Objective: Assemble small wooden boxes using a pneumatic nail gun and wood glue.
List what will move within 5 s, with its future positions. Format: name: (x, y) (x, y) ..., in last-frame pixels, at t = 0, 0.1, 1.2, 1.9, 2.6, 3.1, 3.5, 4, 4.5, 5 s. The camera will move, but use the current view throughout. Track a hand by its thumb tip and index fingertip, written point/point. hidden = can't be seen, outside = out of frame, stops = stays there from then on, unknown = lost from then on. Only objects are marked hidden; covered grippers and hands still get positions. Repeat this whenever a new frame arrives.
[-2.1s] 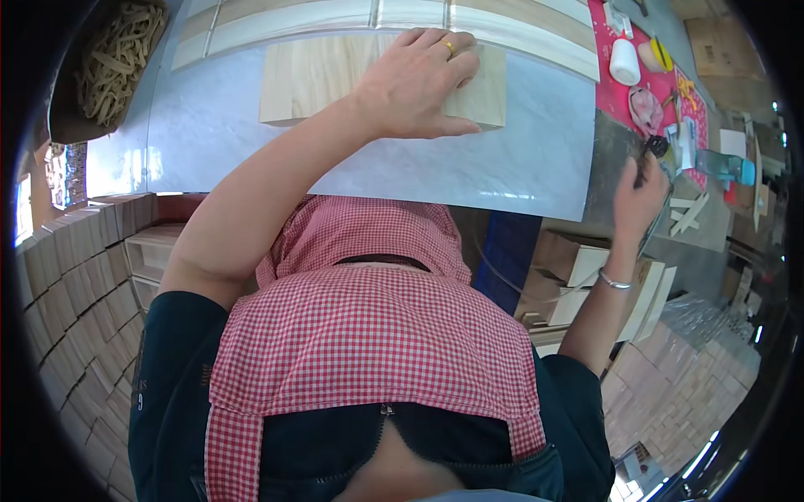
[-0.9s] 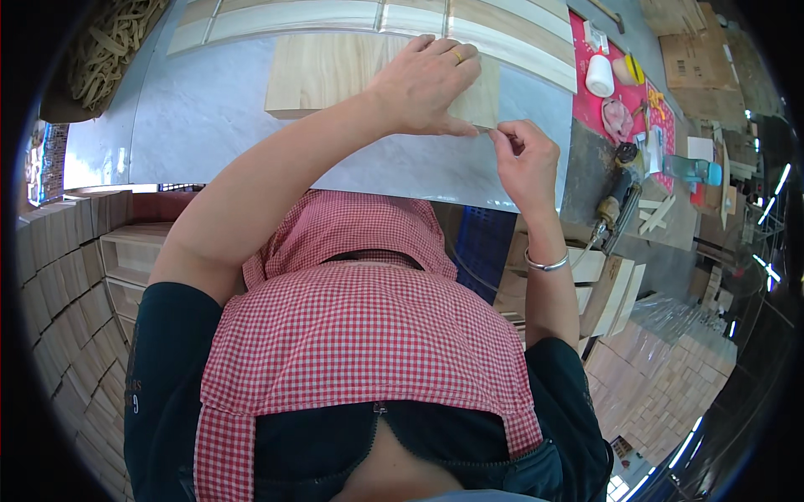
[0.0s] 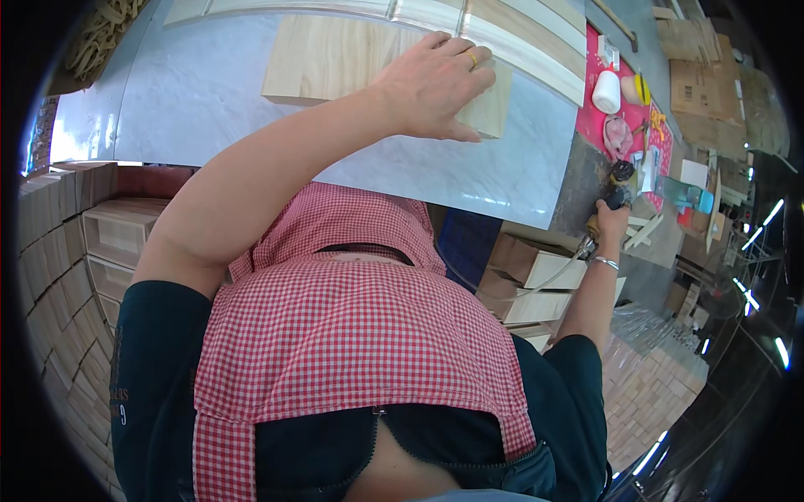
wooden box with bottom panel: (379, 68) (379, 68) (381, 67) (382, 74) (377, 75) (355, 77) (343, 62) (337, 52) (214, 116) (286, 59)
yellow pneumatic nail gun: (614, 195) (619, 194) (569, 181) (532, 175) (509, 164) (432, 147) (337, 130) (336, 128) (333, 146) (456, 160)
left hand: (474, 121)/(476, 76) (477, 122)/(479, 77) (479, 125)/(487, 79) (334, 96)/(331, 61) (338, 101)/(335, 65) (311, 119)/(314, 60) (314, 111)/(313, 52) (314, 105)/(317, 48) (253, 236)/(202, 182) (179, 69)/(158, 59)
right hand: (603, 203)/(614, 207) (608, 204)/(616, 210) (552, 207)/(557, 214) (523, 209)/(535, 198) (494, 204)/(510, 200) (450, 195)/(477, 168) (372, 173)/(414, 152) (377, 184)/(411, 161) (411, 179)/(431, 152) (484, 189)/(517, 148)

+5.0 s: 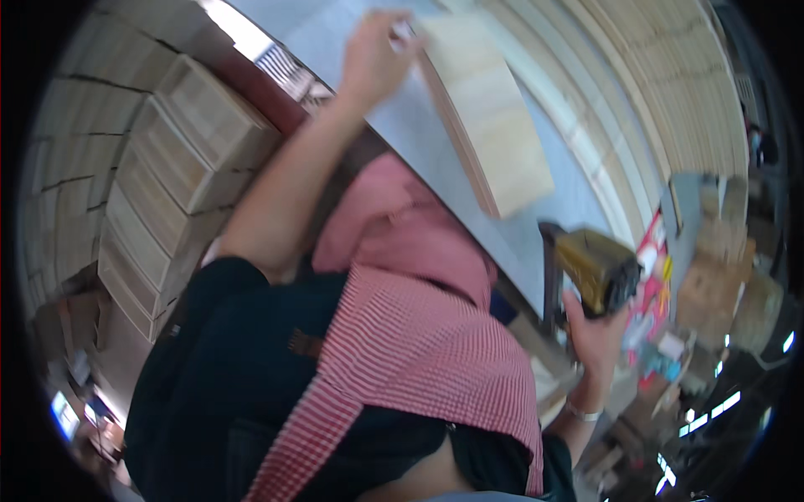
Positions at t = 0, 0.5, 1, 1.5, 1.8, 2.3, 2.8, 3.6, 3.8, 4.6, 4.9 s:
wooden box with bottom panel: (487, 113) (488, 131) (481, 128) (482, 131) (485, 135) (491, 143) (490, 137) (520, 164) (522, 167) (557, 191) (564, 196)
yellow pneumatic nail gun: (588, 272) (561, 277) (550, 277) (563, 273) (590, 252) (594, 243) (598, 254) (614, 296) (615, 292) (608, 289) (608, 286)
left hand: (417, 42)/(408, 16) (402, 40)/(393, 34) (409, 35)/(399, 26) (406, 41)/(397, 29) (401, 52)/(392, 43) (407, 55)/(398, 44) (425, 56)/(414, 28) (552, 208)/(566, 164) (549, 210)/(570, 161) (512, 183)/(542, 139) (520, 193)/(551, 150)
right hand: (571, 295)/(596, 279) (538, 292)/(556, 281) (525, 289)/(542, 275) (543, 288)/(556, 274) (570, 273)/(586, 256) (575, 266)/(591, 253) (574, 279)/(591, 265) (596, 305)/(602, 304) (598, 299)/(602, 300) (592, 297)/(596, 298) (589, 295)/(594, 294)

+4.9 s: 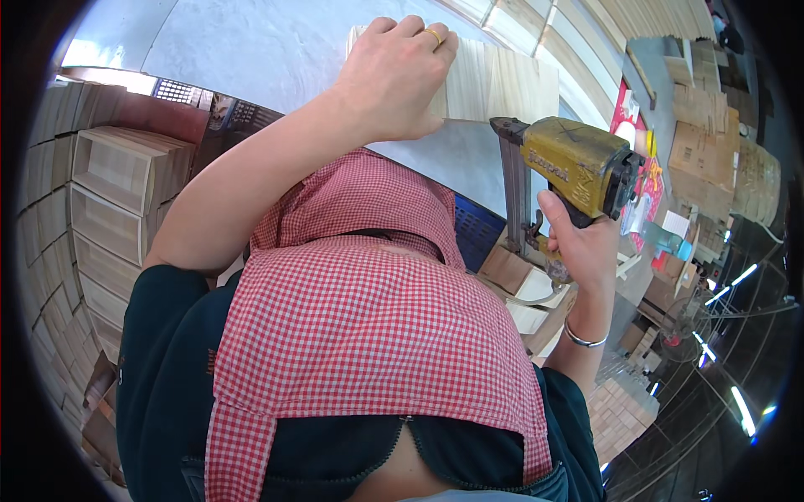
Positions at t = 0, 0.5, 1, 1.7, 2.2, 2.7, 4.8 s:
wooden box with bottom panel: (465, 80) (450, 77) (441, 72) (486, 57) (439, 37) (439, 37) (471, 73)
yellow pneumatic nail gun: (570, 176) (558, 181) (560, 171) (555, 167) (557, 113) (551, 91) (620, 241)
left hand: (424, 97)/(443, 37) (422, 91)/(443, 28) (354, 113)/(374, 30) (410, 108)/(435, 12) (399, 115)/(383, 8) (354, 130)/(346, 75) (343, 28)/(360, 18)
right hand: (547, 192)/(556, 189) (529, 191)/(535, 201) (523, 199)/(547, 184) (513, 203)/(536, 172) (518, 156)/(545, 120) (514, 135)/(539, 99) (560, 96)/(552, 94)

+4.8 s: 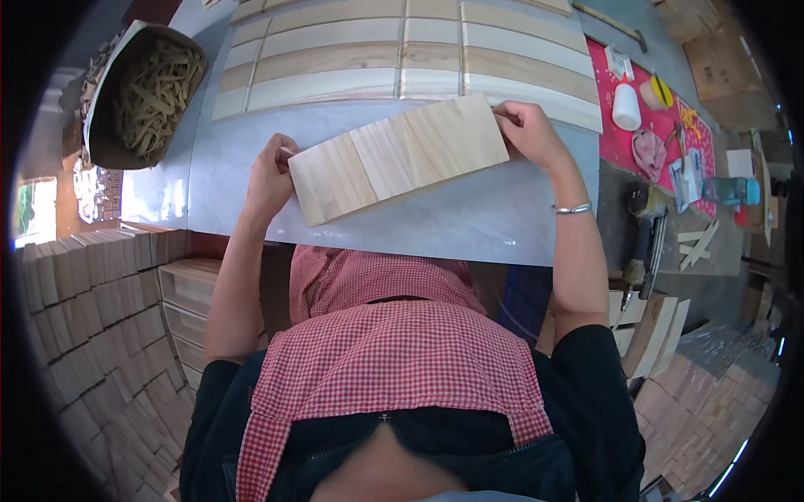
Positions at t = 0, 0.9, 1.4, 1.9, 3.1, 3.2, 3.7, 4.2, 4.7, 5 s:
wooden box with bottom panel: (400, 156) (401, 169) (402, 174) (396, 175) (316, 180) (259, 212) (179, 421) (256, 464) (247, 453) (247, 451)
left hand: (298, 172)/(306, 158) (292, 173)/(291, 150) (420, 209)/(423, 136) (429, 206)/(425, 133) (297, 274)/(290, 254) (289, 262)/(276, 242) (207, 396)/(204, 394) (272, 459)/(272, 458) (270, 445)/(268, 443) (270, 441)/(268, 438)
right hand: (496, 121)/(491, 122) (499, 167)/(495, 174) (491, 180)/(487, 189) (497, 192)/(495, 189) (366, 173)/(388, 175) (324, 194)/(340, 193) (273, 273)/(262, 260) (296, 269)/(290, 257) (307, 261)/(303, 249) (311, 268)/(305, 256)

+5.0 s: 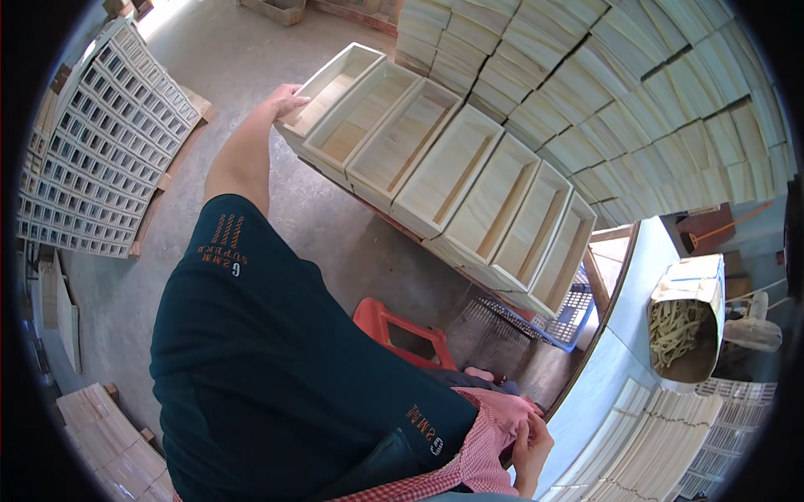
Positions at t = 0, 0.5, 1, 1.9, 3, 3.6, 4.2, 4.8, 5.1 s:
grooved wooden strip (foldable box frame): (601, 452) (601, 452) (572, 476) outside (582, 477) (591, 477) (598, 473) (604, 469) (614, 468)
left hand: (305, 101)/(309, 96) (349, 87)/(347, 77) (524, 176)/(534, 152) (600, 389)/(600, 387) (585, 419)/(584, 410) (558, 422)/(588, 417) (548, 419)/(593, 423) stops
right hand: (522, 426)/(527, 416) (537, 456)/(544, 451) outside outside (531, 462)/(534, 473) (531, 463)/(533, 475) (553, 434)/(575, 425) (564, 420)/(567, 431) (564, 420)/(566, 432)

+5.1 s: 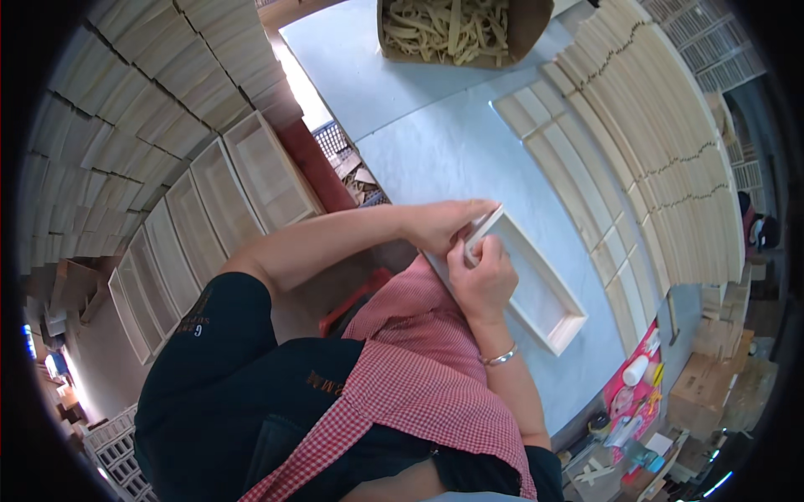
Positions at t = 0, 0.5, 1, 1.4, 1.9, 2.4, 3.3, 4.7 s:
grooved wooden strip (foldable box frame): (528, 276) (515, 276) (506, 276) (516, 268) (509, 272) (512, 267) (514, 277) (524, 276)
tan rubber band: hidden hidden (478, 60) (556, 179) (499, 202) (501, 233) (506, 295) (504, 293)
left hand: (460, 248)/(500, 206) (457, 267)/(496, 213) (460, 275)/(498, 222) (452, 257)/(496, 197) (454, 258)/(495, 190) (455, 259)/(494, 204) (442, 247)/(484, 192) (455, 224)/(458, 222)
right hand: (463, 247)/(477, 255) (479, 94)/(486, 94) (469, 63)/(474, 68) (548, 188)/(552, 194) (502, 215)/(506, 220) (496, 257)/(510, 259) (567, 355)/(587, 331) (553, 341)/(576, 323)

